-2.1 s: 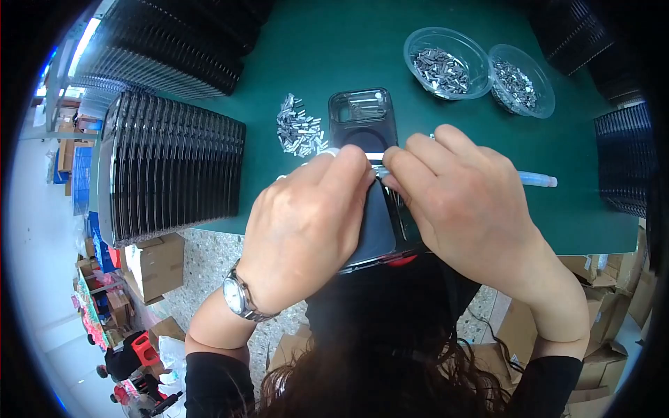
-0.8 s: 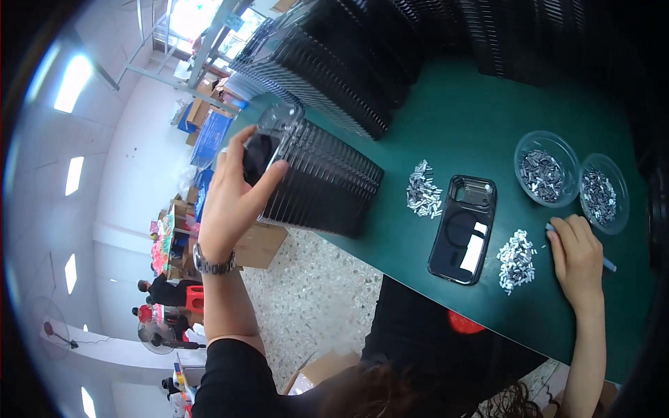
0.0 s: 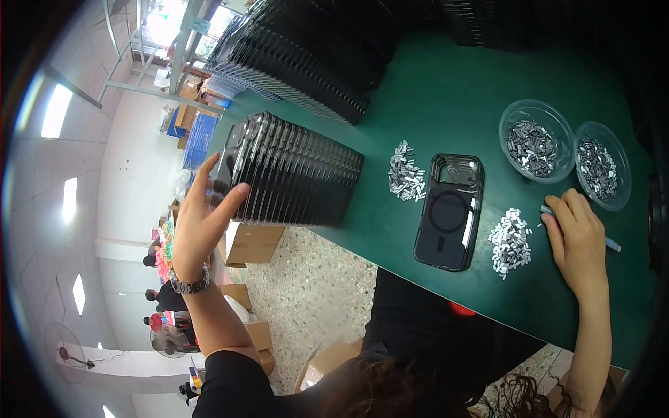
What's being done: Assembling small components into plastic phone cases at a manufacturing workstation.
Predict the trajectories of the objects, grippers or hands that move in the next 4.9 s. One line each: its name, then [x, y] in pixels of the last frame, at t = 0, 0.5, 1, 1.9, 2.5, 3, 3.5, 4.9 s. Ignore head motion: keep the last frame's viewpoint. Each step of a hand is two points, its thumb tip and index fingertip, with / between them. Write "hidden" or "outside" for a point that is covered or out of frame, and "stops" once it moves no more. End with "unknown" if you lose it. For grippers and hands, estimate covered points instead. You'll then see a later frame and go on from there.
dark translucent phone case: [231, 162] [248, 163] [248, 163] [248, 163] hidden hidden hidden hidden
dark translucent phone case: [450, 212] [450, 212] [450, 212] [415, 176] [446, 264] [448, 281] [448, 281] [420, 275]
light blue pen tool: [580, 229] [586, 235] [575, 233] [572, 242] [571, 237] [501, 250] [483, 250] [456, 155]
left hand: [241, 189]/[216, 155] [260, 201]/[227, 159] [483, 226]/[468, 143] [403, 175]/[402, 148] [427, 227]/[427, 225] [434, 243]/[439, 240] [444, 246]/[438, 241] [403, 242]/[404, 238]
right hand: [549, 216]/[553, 203] [554, 221]/[559, 208] [551, 229]/[546, 223] [554, 239]/[556, 231] [548, 238]/[552, 231] [481, 262]/[465, 244] [470, 253]/[469, 240] [433, 169]/[431, 161]

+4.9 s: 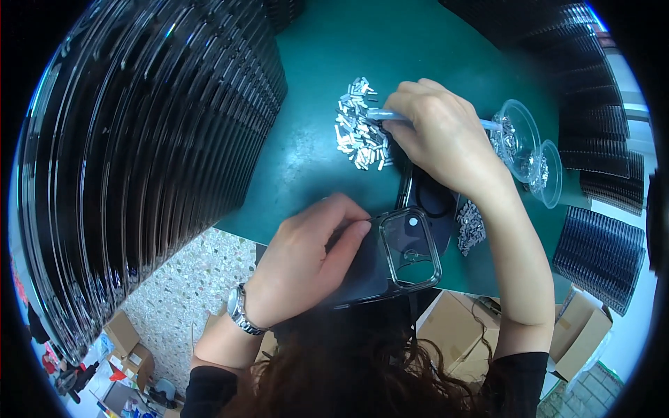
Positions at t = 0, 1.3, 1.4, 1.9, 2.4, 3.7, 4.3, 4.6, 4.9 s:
dark translucent phone case: [368, 259] [400, 262] [401, 261] [410, 257] [418, 261] hidden hidden hidden hidden
dark translucent phone case: [431, 199] [431, 199] [431, 199] [431, 199] [431, 199] [431, 199] [428, 170] [448, 162] [365, 182]
light blue pen tool: [434, 119] [472, 218] [470, 218] [454, 222] [496, 237] [519, 222] [507, 222] [506, 223] [511, 230]
left hand: [361, 226]/[357, 218] [398, 223]/[398, 215] [399, 222]/[403, 214] [412, 222]/[416, 212] [424, 222]/[420, 216] unknown
right hand: [392, 125]/[389, 114] [444, 222]/[442, 215] [443, 222]/[439, 213] [445, 227]/[442, 211] [449, 230]/[455, 216] [501, 202]/[509, 190] [491, 209]/[489, 201] [486, 212]/[488, 209] [493, 218]/[493, 214]

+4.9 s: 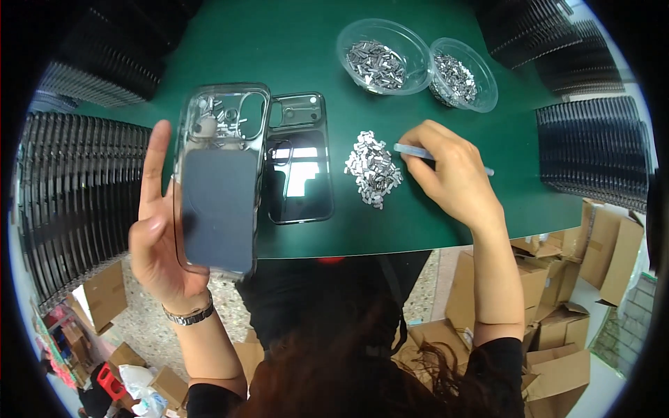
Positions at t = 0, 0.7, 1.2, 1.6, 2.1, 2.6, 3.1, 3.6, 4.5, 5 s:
dark translucent phone case: [222, 180] [301, 228] [310, 238] [304, 242] [300, 236] [263, 244] [262, 251] [265, 246] [258, 249] [258, 257]
light blue pen tool: [443, 159] [372, 164] [372, 187] [332, 187] [368, 185] [296, 104] [290, 97] [290, 97] [309, 177] [331, 178]
left hand: [157, 214]/[173, 129] [266, 201]/[270, 188] [279, 206]/[283, 200] [281, 205]/[272, 204] [287, 204]/[270, 206] [241, 221]/[237, 216] [239, 224]/[236, 220] [238, 224]/[236, 216] [240, 216]/[234, 214] [238, 215]/[235, 215]
right hand: [411, 154]/[412, 149] [357, 167]/[344, 155] [336, 210]/[332, 202] [324, 194]/[316, 187] [327, 203]/[316, 184] [276, 116]/[272, 103] [258, 111]/[260, 102] [256, 113]/[260, 104] [269, 209]/[258, 199] [276, 219]/[276, 211]

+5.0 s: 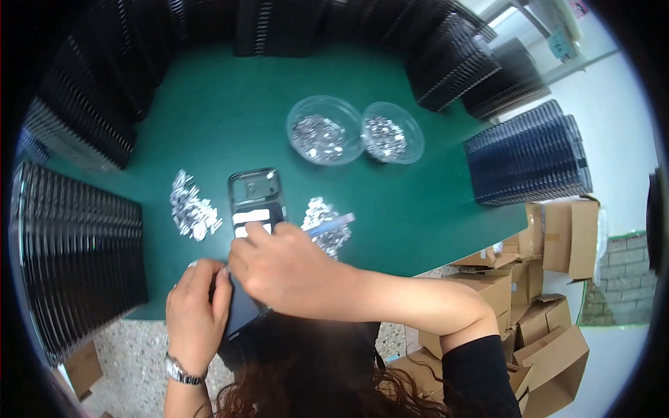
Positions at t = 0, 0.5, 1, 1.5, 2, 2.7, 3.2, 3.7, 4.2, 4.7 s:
dark translucent phone case: [243, 308] [227, 288] [101, 262] hidden hidden hidden hidden hidden hidden hidden
dark translucent phone case: [258, 212] [258, 212] [258, 212] [258, 212] [258, 212] [254, 218] [255, 211] [239, 198] [239, 230] [280, 272]
light blue pen tool: [298, 236] [299, 244] [395, 202] [392, 204] [391, 197] [387, 232] [383, 226] [379, 223] [385, 225] [327, 213]
left hand: [222, 272]/[219, 273] [226, 298]/[215, 284] [157, 353]/[69, 266] unknown
right hand: [256, 274]/[255, 267] [247, 269]/[243, 248] [364, 188]/[364, 168] [360, 190]/[362, 176] [360, 179]/[362, 170] [361, 228]/[363, 223] [365, 229]/[367, 225] [364, 225]/[366, 221] [360, 222]/[361, 216] [306, 226]/[295, 219]

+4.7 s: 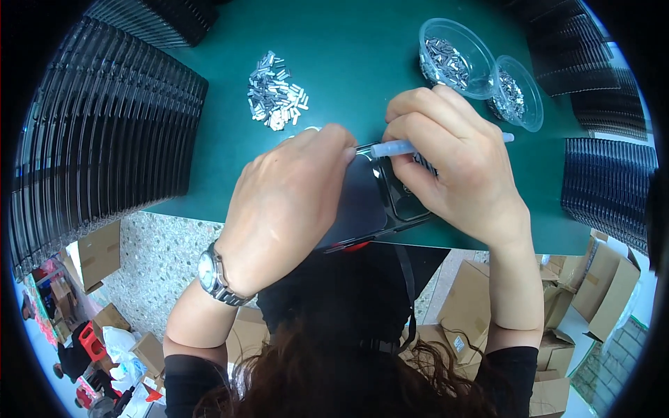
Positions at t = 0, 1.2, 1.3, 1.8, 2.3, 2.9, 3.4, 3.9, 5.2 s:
dark translucent phone case: [361, 199] [334, 211] [325, 219] [292, 229] [313, 217] [339, 211] [344, 210] [331, 202] hidden
light blue pen tool: [441, 144] [421, 174] [407, 173] [357, 107] [377, 159] [403, 160] [427, 166] [426, 178] [493, 176]
left hand: [343, 153]/[339, 152] [334, 177]/[314, 177] [319, 185]/[304, 183] [279, 197]/[277, 192] [289, 183]/[302, 171] [328, 174]/[328, 164] [332, 174]/[329, 169] [317, 220]/[304, 192] unknown
right hand: [408, 153]/[403, 139] [365, 177]/[357, 155] [355, 186]/[348, 163] [317, 107]/[325, 102] [351, 176]/[334, 159] [366, 166]/[363, 157] [368, 179]/[363, 158] [357, 191]/[350, 154] [466, 148]/[470, 140]

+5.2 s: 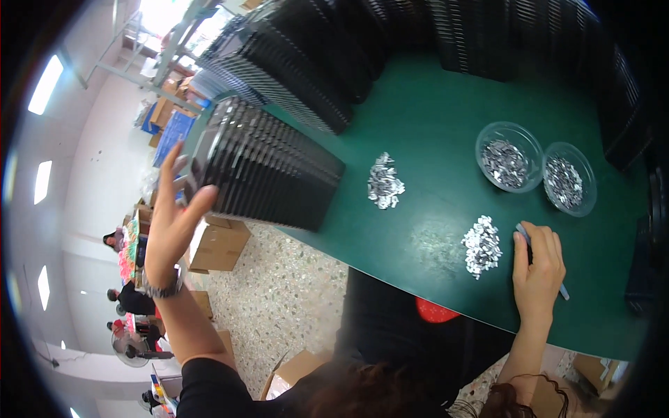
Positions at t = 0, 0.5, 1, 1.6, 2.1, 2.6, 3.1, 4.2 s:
dark translucent phone case: [205, 149] [205, 149] [243, 122] [313, 39] outside outside outside hidden
light blue pen tool: [542, 261] [543, 255] [542, 257] [542, 257] [539, 256] [538, 260] [538, 258] [618, 165]
tall stack of dark phone cases: [267, 167] [266, 162] [290, 140] [351, 81] [395, 52] [418, 44] [443, 47] [465, 14]
tall stack of dark phone cases: [625, 123] [625, 123] [625, 123] [625, 123] [625, 123] [625, 123] [625, 123] [609, 103]
left hand: [206, 186]/[183, 147] [320, 232]/[286, 213] [331, 213]/[299, 193] [376, 158]/[337, 129] [418, 126]/[387, 96] [424, 107]/[406, 92] [435, 102]/[404, 74] [590, 72]/[588, 97]
right hand: [520, 235]/[525, 227] [522, 229]/[527, 224] [517, 231]/[523, 228] [517, 229]/[522, 227] [514, 229]/[520, 226] [512, 232]/[518, 231] [511, 232]/[518, 229] [630, 140]/[624, 131]

